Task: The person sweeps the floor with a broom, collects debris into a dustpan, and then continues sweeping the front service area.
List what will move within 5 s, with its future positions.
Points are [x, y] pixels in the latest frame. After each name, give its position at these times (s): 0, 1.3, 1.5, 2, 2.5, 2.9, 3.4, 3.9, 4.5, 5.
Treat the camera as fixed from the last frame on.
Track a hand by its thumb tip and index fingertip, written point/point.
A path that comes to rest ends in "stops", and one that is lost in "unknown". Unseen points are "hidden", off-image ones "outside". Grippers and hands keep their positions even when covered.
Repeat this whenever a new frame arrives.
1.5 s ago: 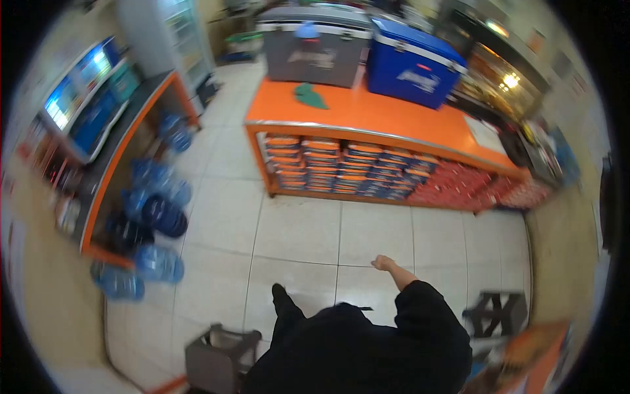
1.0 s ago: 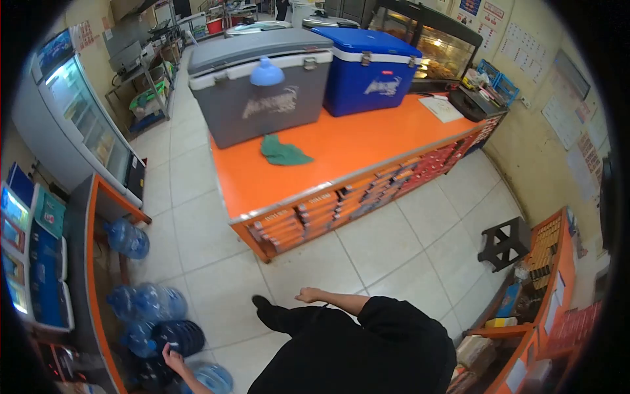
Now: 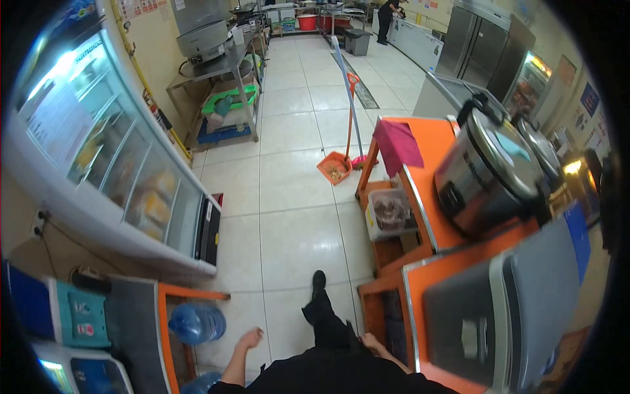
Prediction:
broom with blue handle and pink head: [350, 100] [352, 108] [352, 112] [374, 116] [354, 65] [332, 75] [316, 56] [298, 52] [290, 46] [278, 50]
orange long-handled dustpan: [337, 165] [330, 82] [332, 77] [334, 73] [321, 73] [336, 163] stops
left hand: [260, 333]/[262, 330] [350, 73]/[355, 71] [350, 73]/[353, 72] [352, 70]/[354, 71] [341, 69]/[347, 68] [307, 63]/[315, 60] [310, 49]/[309, 49] [294, 45]/[295, 45] [291, 42]/[288, 44] [281, 45]/[280, 44]
right hand: [358, 335]/[360, 339] [344, 79]/[347, 75] [344, 78]/[346, 76] [373, 82]/[369, 84] [346, 31]/[345, 33] [320, 27]/[319, 28] [304, 12]/[307, 13] [295, 17]/[297, 19] [287, 15]/[288, 16] [279, 25]/[281, 25]

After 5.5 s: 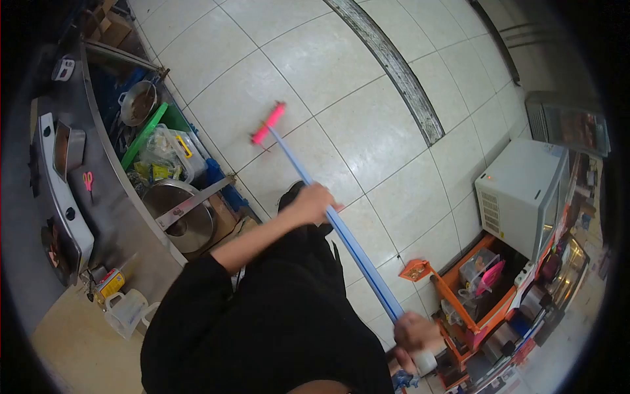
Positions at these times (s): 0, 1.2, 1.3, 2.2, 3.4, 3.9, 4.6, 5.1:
broom with blue handle and pink head: [330, 212] [370, 259] [393, 279] [447, 214] [510, 207] [425, 38] [460, 20] [496, 78]
left hand: [341, 207]/[327, 208] [355, 238]/[352, 233] [381, 262]/[380, 260] [422, 211]/[415, 206] [482, 217]/[473, 209] [401, 49]/[398, 47] [444, 35]/[437, 34] [474, 105]/[467, 103]
right hand: [397, 347]/[406, 347] [395, 318]/[400, 320] [418, 334]/[421, 339] [483, 267]/[482, 275] [559, 264]/[553, 275] [463, 61]/[468, 68] [511, 47]/[512, 48] [536, 62]/[544, 73]

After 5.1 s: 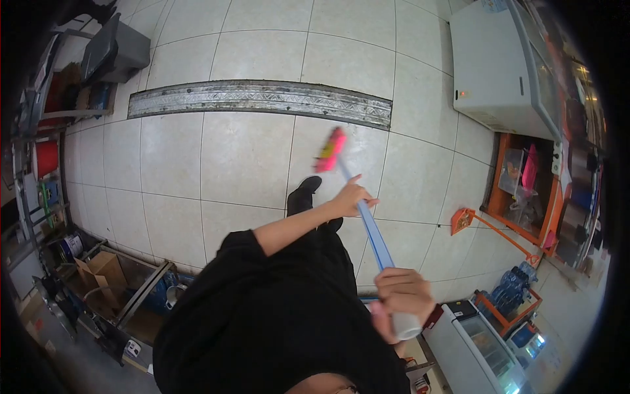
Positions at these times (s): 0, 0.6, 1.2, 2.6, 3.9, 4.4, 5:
broom with blue handle and pink head: [363, 207] [316, 219] [409, 312] [350, 286] [494, 251] [491, 229] [508, 293]
left hand: [374, 200]/[365, 205] [310, 204]/[305, 205] [412, 289]/[397, 292] [344, 262]/[336, 263] [473, 245]/[470, 246] [472, 226]/[469, 224] [491, 291]/[488, 286]
right hand: [369, 300]/[392, 309] [378, 266]/[380, 267] [438, 391]/[442, 387] [385, 341]/[395, 343] [516, 298]/[520, 304] [505, 285]/[506, 289] [517, 350]/[514, 353]

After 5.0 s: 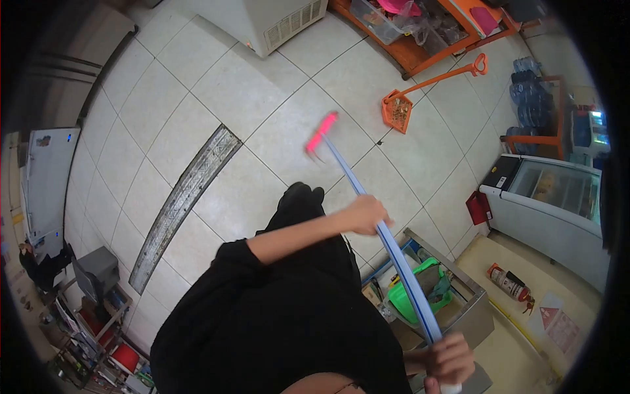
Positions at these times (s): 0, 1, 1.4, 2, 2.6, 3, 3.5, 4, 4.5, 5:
broom with blue handle and pink head: [381, 227] [369, 73] [378, 99] [464, 156] [514, 227] [430, 229] [476, 240] [404, 234] [506, 222] [391, 278]
left hand: [387, 222]/[373, 221] [374, 101]/[361, 101] [375, 124]/[364, 124] [446, 163]/[440, 161] [501, 224]/[493, 226] [417, 218]/[411, 219] [476, 225]/[466, 230] [389, 219]/[385, 220] [495, 201]/[488, 210] [374, 260]/[374, 265]
right hand: [429, 378]/[442, 374] [449, 128]/[461, 137] [433, 133]/[445, 142] [529, 210]/[520, 217] [545, 277]/[545, 280] [493, 263]/[494, 262] [500, 300]/[507, 302] [472, 250]/[478, 247] [554, 263]/[557, 256] [448, 282]/[453, 279]

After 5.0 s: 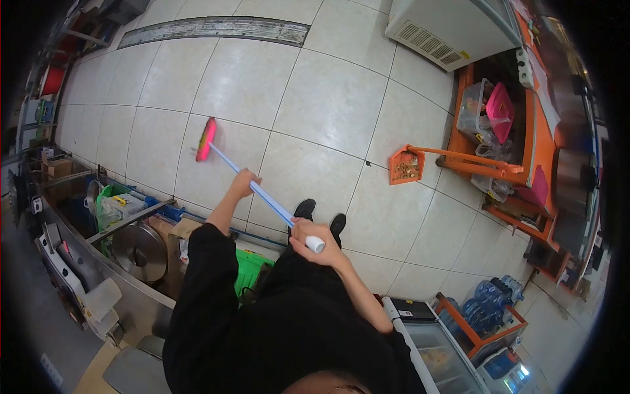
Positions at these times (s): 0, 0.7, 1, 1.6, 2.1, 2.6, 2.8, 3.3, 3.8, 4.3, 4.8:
broom with blue handle and pink head: [254, 186] [300, 209] [264, 191] [442, 286] [443, 294] [388, 303] [331, 299] [397, 320] [458, 332] [471, 326] [489, 302]
left hand: [261, 180]/[255, 183] [315, 210]/[309, 211] [275, 182]/[269, 184] [434, 269]/[430, 268] [438, 278]/[427, 279] [386, 286]/[378, 286] [327, 275]/[321, 277] [392, 296]/[385, 300] [449, 315]/[445, 315] [455, 315]/[454, 314] [472, 291]/[468, 292]
right hand: [298, 241]/[307, 245] [392, 335]/[406, 327] [314, 243]/[325, 245] [487, 358]/[493, 356] [474, 350]/[475, 353] [436, 364]/[435, 362] [377, 346]/[387, 347] [433, 363]/[441, 365] [470, 374]/[475, 375] [482, 372]/[485, 371] [507, 338]/[510, 342]

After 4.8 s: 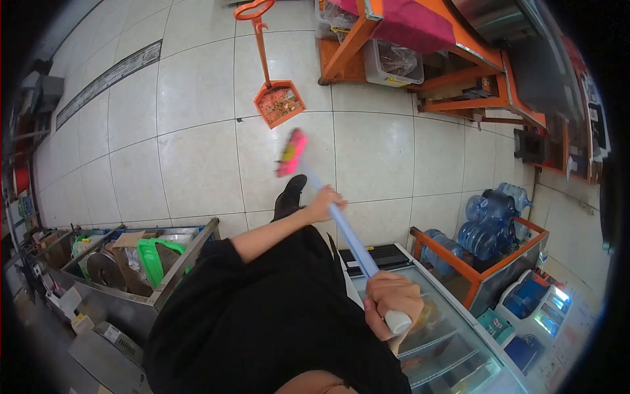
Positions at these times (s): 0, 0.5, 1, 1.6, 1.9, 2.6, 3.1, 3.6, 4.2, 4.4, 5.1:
broom with blue handle and pink head: [334, 211] [402, 208] [250, 171] [229, 239] [250, 272] [526, 221] [560, 216] [574, 169] [573, 171] [572, 189] [525, 188]
orange long-handled dustpan: [279, 102] [279, 102] [320, 41] [293, 76] [329, 98] [503, 203] [535, 215] [537, 186] [525, 178] [514, 179] hidden
left hand: [342, 204]/[333, 207] [395, 210]/[388, 211] [254, 146]/[255, 145] [208, 288]/[227, 281] [194, 336]/[219, 324] [536, 207]/[523, 220] [577, 203]/[571, 211] [583, 162]/[579, 164] [582, 172]/[578, 177] [576, 194]/[573, 200] [533, 174]/[531, 177]
right hand: [365, 292]/[384, 303] [486, 361]/[497, 343] [288, 1]/outside [281, 28]/[283, 24] [400, 51]/[398, 52] [528, 251]/[523, 250] [540, 239]/[539, 238] [553, 208]/[551, 209] [549, 211]/[547, 212] [547, 202]/[545, 205] [558, 194]/[555, 178]

